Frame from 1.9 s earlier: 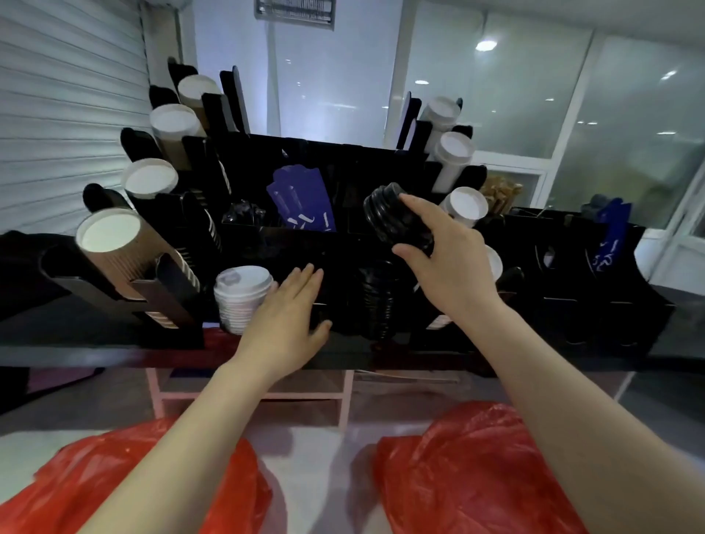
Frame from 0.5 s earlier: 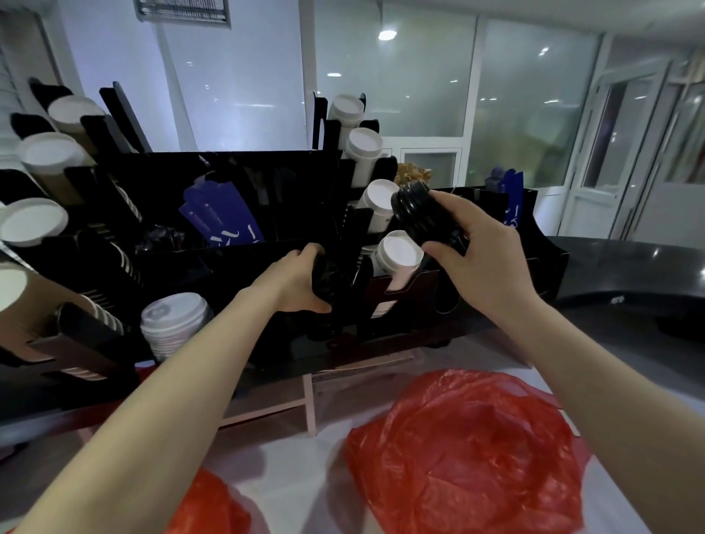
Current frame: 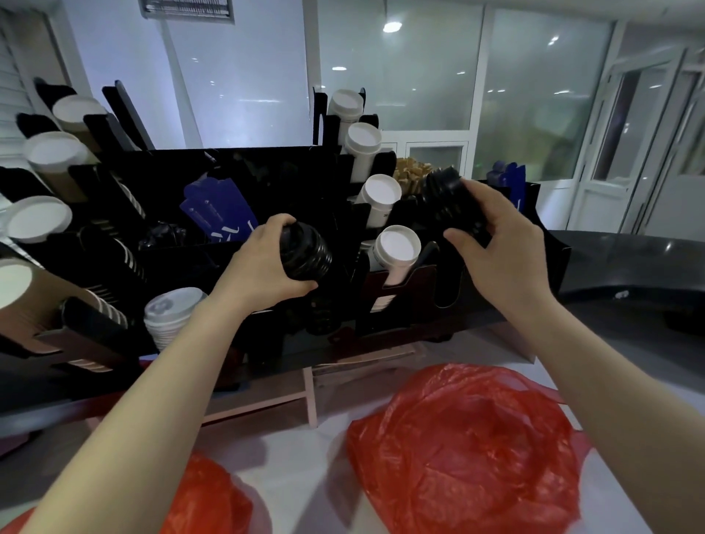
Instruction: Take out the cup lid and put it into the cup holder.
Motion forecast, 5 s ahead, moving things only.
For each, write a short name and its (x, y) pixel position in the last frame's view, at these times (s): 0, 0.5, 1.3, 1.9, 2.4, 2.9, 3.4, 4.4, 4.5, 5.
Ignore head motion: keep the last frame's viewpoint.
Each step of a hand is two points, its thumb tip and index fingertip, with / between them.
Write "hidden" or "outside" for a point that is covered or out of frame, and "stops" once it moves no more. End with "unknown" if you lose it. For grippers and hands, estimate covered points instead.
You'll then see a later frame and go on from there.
stack of black cup lids: (454, 205) (482, 229) hidden hidden hidden hidden hidden hidden hidden hidden
stack of black cup lids: (304, 252) (341, 274) (415, 332) (418, 346) (439, 334) (528, 250) (503, 236) (496, 246) (500, 237) (553, 230)
left hand: (318, 285)/(298, 221) (365, 313)/(327, 234) (448, 360)/(392, 296) (448, 372)/(398, 310) (469, 361)/(419, 297) (548, 278)/(520, 219) (511, 257)/(498, 211) (512, 266)/(494, 223) (514, 257)/(495, 214) (568, 248)/(546, 211)
right hand: (449, 230)/(463, 179) (477, 248)/(486, 211) (446, 282)/(432, 267) (445, 306)/(441, 290) (463, 285)/(453, 277) (564, 254)/(549, 245) (573, 239)/(562, 230) (556, 240)/(545, 230) (560, 239)/(549, 228) (598, 235)/(583, 223)

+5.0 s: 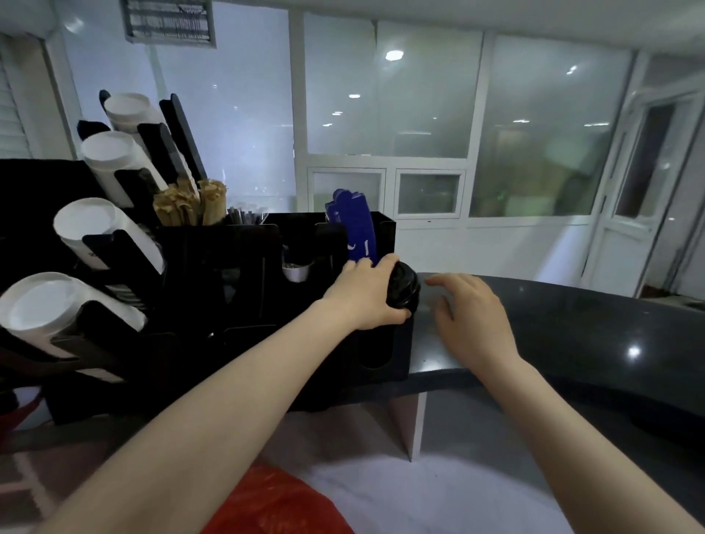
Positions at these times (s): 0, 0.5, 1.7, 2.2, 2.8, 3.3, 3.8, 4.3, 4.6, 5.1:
stack of black cup lids: (401, 286) (389, 305) hidden hidden hidden hidden hidden hidden hidden hidden
left hand: (409, 314)/(395, 258) (394, 336)/(377, 276) (312, 342)/(300, 286) (278, 362)/(265, 301) (272, 362)/(263, 301) (273, 363)/(265, 300) (274, 363)/(266, 300) (267, 366)/(259, 302) (192, 431)/(181, 364) (34, 520)/(28, 442)
right hand: (445, 300)/(429, 281) (423, 305)/(413, 279) (377, 351)/(365, 331) (372, 362)/(361, 343) (307, 351)/(309, 348) (300, 355)/(297, 321) (339, 351)/(320, 302) (371, 358)/(369, 316) (283, 363)/(269, 315) (209, 364)/(222, 364)

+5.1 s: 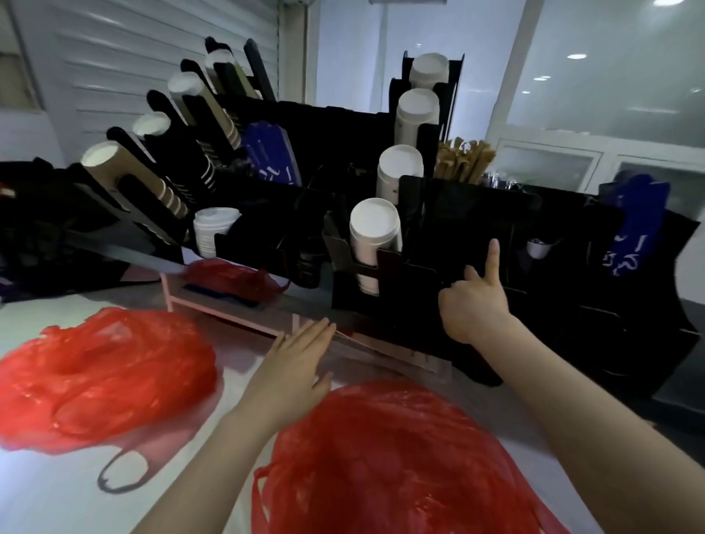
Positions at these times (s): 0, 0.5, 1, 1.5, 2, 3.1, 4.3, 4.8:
small stack of black cup lids: (311, 255) (311, 255) (311, 255) (317, 250) (315, 241) (473, 248) hidden hidden
left hand: (333, 364)/(335, 313) (323, 338)/(326, 290) (229, 284)/(240, 239) (221, 273)/(235, 233) (228, 277)/(241, 238) (374, 335)/(395, 307) (350, 334)/(369, 302) (211, 300)/(228, 261)
right hand: (449, 306)/(452, 309) (420, 328)/(420, 313) (303, 267)/(300, 242) (314, 266)/(311, 258) (311, 256)/(308, 234) (470, 275)/(481, 242) (442, 323)/(450, 285) (262, 301)/(262, 288)

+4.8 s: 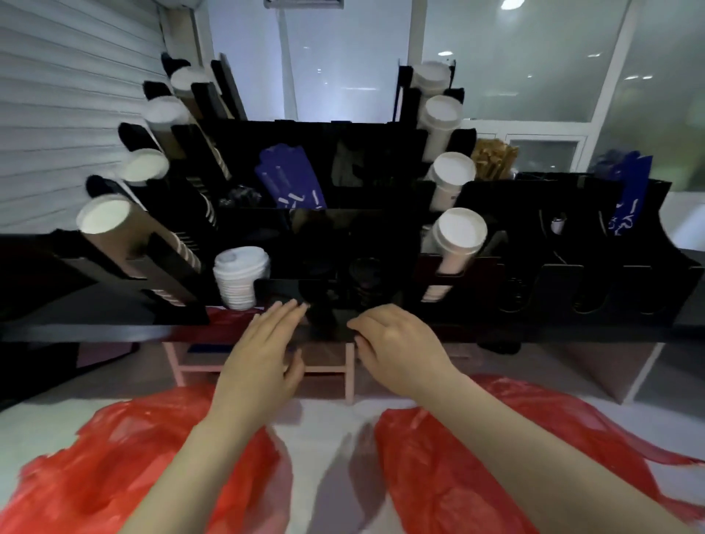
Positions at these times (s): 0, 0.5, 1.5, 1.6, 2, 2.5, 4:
small stack of white cup lids: (241, 263) (239, 262) (243, 250) (244, 261) (243, 260) (241, 262) (299, 270)
left hand: (294, 356)/(303, 306) (218, 337)/(216, 280) (233, 345)/(237, 288) (234, 346)/(237, 290) (238, 337)/(234, 282) (234, 342)/(237, 290) (252, 310)/(251, 261)
right hand: (363, 340)/(357, 326) (250, 277)/(244, 253) (248, 264)/(242, 244) (249, 272)/(243, 256) (247, 270)/(245, 254) (240, 280)/(241, 253) (313, 266)/(305, 270)

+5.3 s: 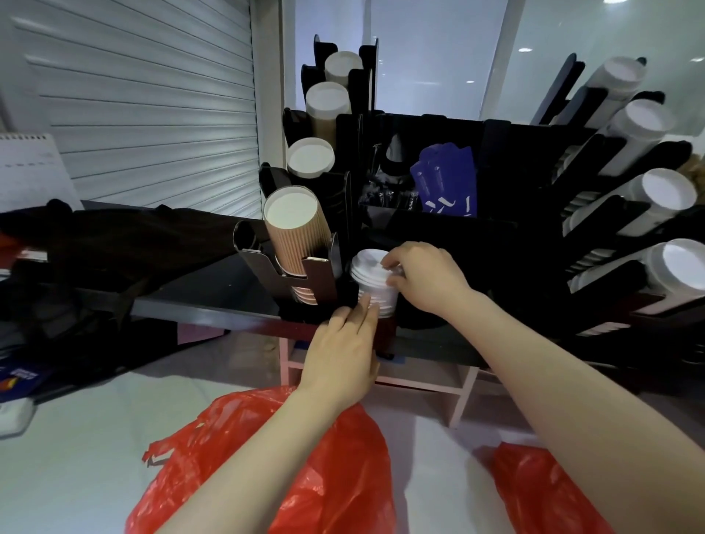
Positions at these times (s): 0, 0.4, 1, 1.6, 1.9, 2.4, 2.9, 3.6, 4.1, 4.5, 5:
small stack of white cup lids: (374, 268) (373, 270) (452, 266) (438, 280) (436, 282) (449, 284) stops
left hand: (373, 351)/(374, 295) (366, 350)/(367, 319) (401, 329)/(396, 267) (403, 325)/(399, 268) (401, 323)/(401, 269) (411, 337)/(413, 277) (448, 359)/(451, 295) outside outside outside/(695, 318) outside
right hand: (389, 273)/(381, 257) (391, 276)/(382, 260) (476, 275)/(465, 262) (465, 289)/(428, 283) (449, 306)/(423, 292) (502, 331)/(508, 282) (517, 335)/(516, 280) outside outside outside outside

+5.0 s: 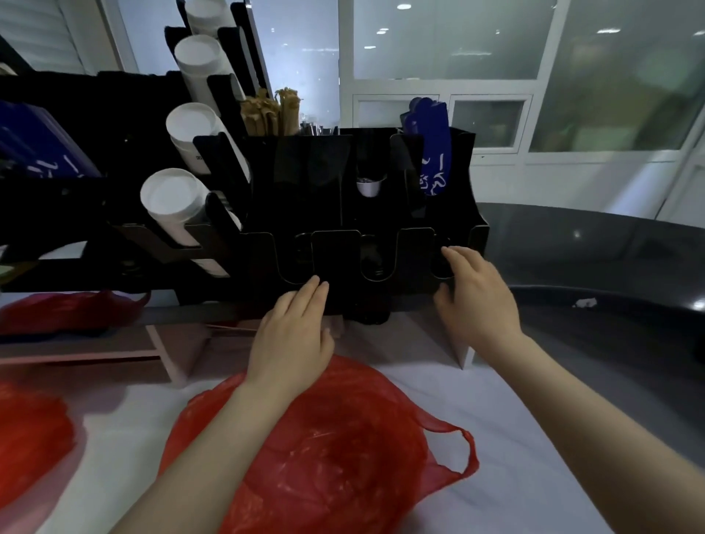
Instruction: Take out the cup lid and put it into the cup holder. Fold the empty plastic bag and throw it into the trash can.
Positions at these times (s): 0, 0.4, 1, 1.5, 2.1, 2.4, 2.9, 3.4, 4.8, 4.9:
red plastic bag: (308, 451) (308, 451) (308, 451) (308, 451) (308, 451) (300, 464) (304, 461) (304, 473) (372, 494) (375, 497)
left hand: (325, 328)/(323, 278) (345, 333)/(343, 283) (318, 410)/(316, 359) (268, 463)/(270, 399) outside outside outside outside outside outside
right hand: (444, 284)/(445, 244) (433, 298)/(434, 249) (399, 383)/(391, 362) (390, 433)/(377, 405) outside/(277, 528) outside outside outside outside outside

